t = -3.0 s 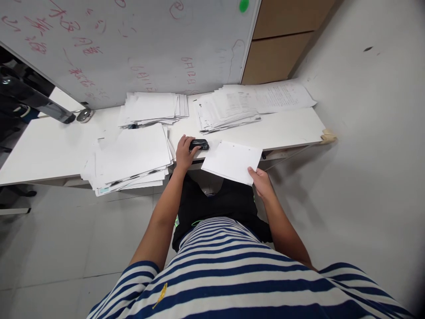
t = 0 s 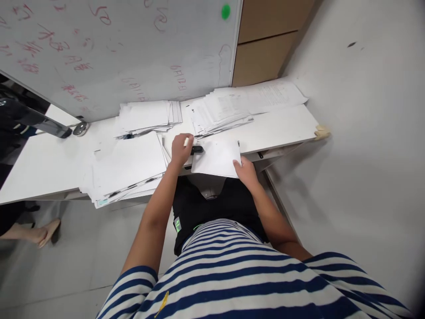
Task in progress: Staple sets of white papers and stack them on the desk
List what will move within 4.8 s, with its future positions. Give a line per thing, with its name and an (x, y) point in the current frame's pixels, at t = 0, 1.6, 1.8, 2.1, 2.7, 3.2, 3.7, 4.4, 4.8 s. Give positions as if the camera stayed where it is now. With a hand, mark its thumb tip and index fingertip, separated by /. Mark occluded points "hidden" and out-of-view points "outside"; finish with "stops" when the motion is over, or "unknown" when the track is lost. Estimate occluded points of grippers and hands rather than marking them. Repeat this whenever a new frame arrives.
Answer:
set of white papers: (216, 158) (150, 110) (149, 113) (148, 116) stops
set of white papers with printed table: hidden hidden hidden hidden (221, 106) (224, 105) (228, 103) (228, 103) (232, 101)
left hand: (192, 138)/(193, 138) (202, 151)/(194, 147) stops
right hand: (232, 160)/(233, 163) (170, 108)/(172, 112) unknown

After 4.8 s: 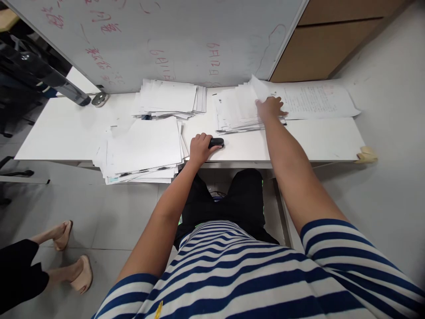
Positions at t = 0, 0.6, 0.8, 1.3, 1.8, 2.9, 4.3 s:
black stapler: (214, 142) (210, 143) (201, 153) (201, 153) (201, 153) (201, 153) (215, 148)
set of white papers with printed table: (267, 96) (271, 81) (261, 118) (237, 145) (237, 144) (229, 132) (242, 165)
left hand: (221, 146)/(212, 140) (220, 145)/(210, 132) (220, 141)/(208, 122) (226, 145)/(220, 138) (232, 147)/(228, 145) (229, 141)/(226, 139) (215, 149)/(212, 141)
right hand: (258, 99)/(264, 102) (271, 99)/(275, 89) (275, 129)/(278, 107) (269, 151)/(266, 137) (257, 151)/(258, 149) (255, 155)/(268, 146) (257, 175)/(256, 173)

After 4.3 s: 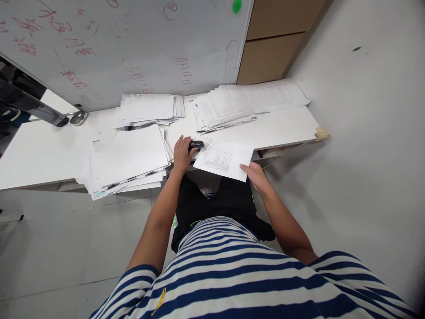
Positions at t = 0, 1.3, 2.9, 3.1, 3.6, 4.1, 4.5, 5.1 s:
black stapler: (195, 144) (186, 144) (196, 145) stops
set of white papers with printed table: (224, 159) (225, 149) (240, 152) (236, 152) (178, 119) (153, 106) stops
left hand: (198, 148)/(194, 141) (206, 132)/(202, 131) (188, 134)/(190, 141) stops
right hand: (238, 164)/(237, 163) (240, 152)/(239, 151) (260, 157)/(259, 155) (256, 157)/(256, 154) (202, 120)/(204, 122) (168, 104)/(169, 101) (207, 108)/(209, 102) (226, 105)/(229, 105)

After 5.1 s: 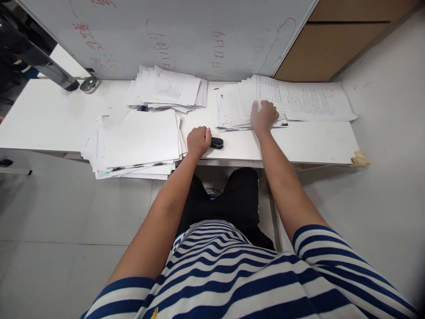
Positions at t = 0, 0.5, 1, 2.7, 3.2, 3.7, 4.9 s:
set of white papers: (266, 97) (266, 96) (270, 94) hidden (267, 99) (265, 133) (255, 122)
left hand: (208, 129)/(207, 136) (208, 128)/(207, 136) (208, 128)/(207, 136) (208, 128)/(207, 136) (211, 128)/(209, 128) (242, 134)/(232, 140) (248, 137)/(245, 135)
right hand: (258, 101)/(260, 101) (257, 98)/(259, 101) (264, 92)/(261, 104) unknown

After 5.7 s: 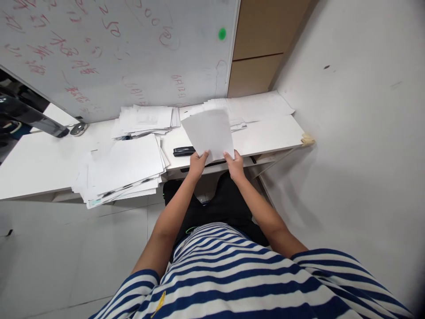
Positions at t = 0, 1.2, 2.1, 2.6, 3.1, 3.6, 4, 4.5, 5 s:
set of white papers: (209, 134) (220, 165) (212, 161) (214, 159) (212, 161) (224, 156) (241, 158) (210, 139) (151, 118)
left hand: (210, 149)/(209, 149) (191, 154)/(190, 147) (196, 135)/(195, 140) (201, 138)/(199, 144) (195, 129)/(195, 139) (193, 157)/(189, 151) (193, 157)/(190, 152) (194, 155)/(190, 151) (196, 155)/(190, 152)
right hand: (224, 151)/(223, 149) (236, 167)/(235, 166) (230, 160)/(228, 159) (231, 160)/(230, 162) (226, 168)/(224, 167) (240, 161)/(238, 160) (257, 166)/(256, 163) (226, 147)/(225, 145) (167, 116)/(170, 116)

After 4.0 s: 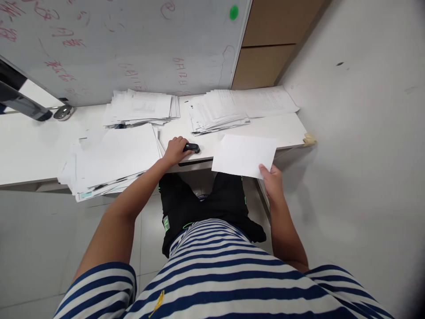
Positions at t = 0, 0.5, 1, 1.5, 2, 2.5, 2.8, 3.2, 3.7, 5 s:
black stapler: (190, 147) (191, 147) (191, 147) (190, 146) (191, 146) (190, 145) (189, 145) (170, 145) stops
set of white papers: (244, 156) (212, 134) (146, 106) stops
set of white papers: hidden hidden hidden (228, 103) (231, 102) (232, 92) (226, 93) (215, 136) (218, 147) (202, 128)
left hand: (192, 152)/(189, 146) (194, 150)/(189, 145) (196, 150)/(189, 146) (195, 149)/(189, 145) (196, 149)/(188, 145) (195, 148)/(188, 145) (194, 147)/(187, 144) (192, 139)/(189, 131) (199, 142)/(192, 138) (198, 141)/(191, 136)
right hand: (259, 165)/(257, 162) (229, 143)/(228, 141) (166, 106)/(169, 106) (222, 110)/(230, 105) (229, 109)/(230, 107) (234, 106)/(231, 105) (236, 110)/(229, 110) (243, 126)/(239, 139) (234, 156)/(233, 150) (214, 144)/(213, 144)

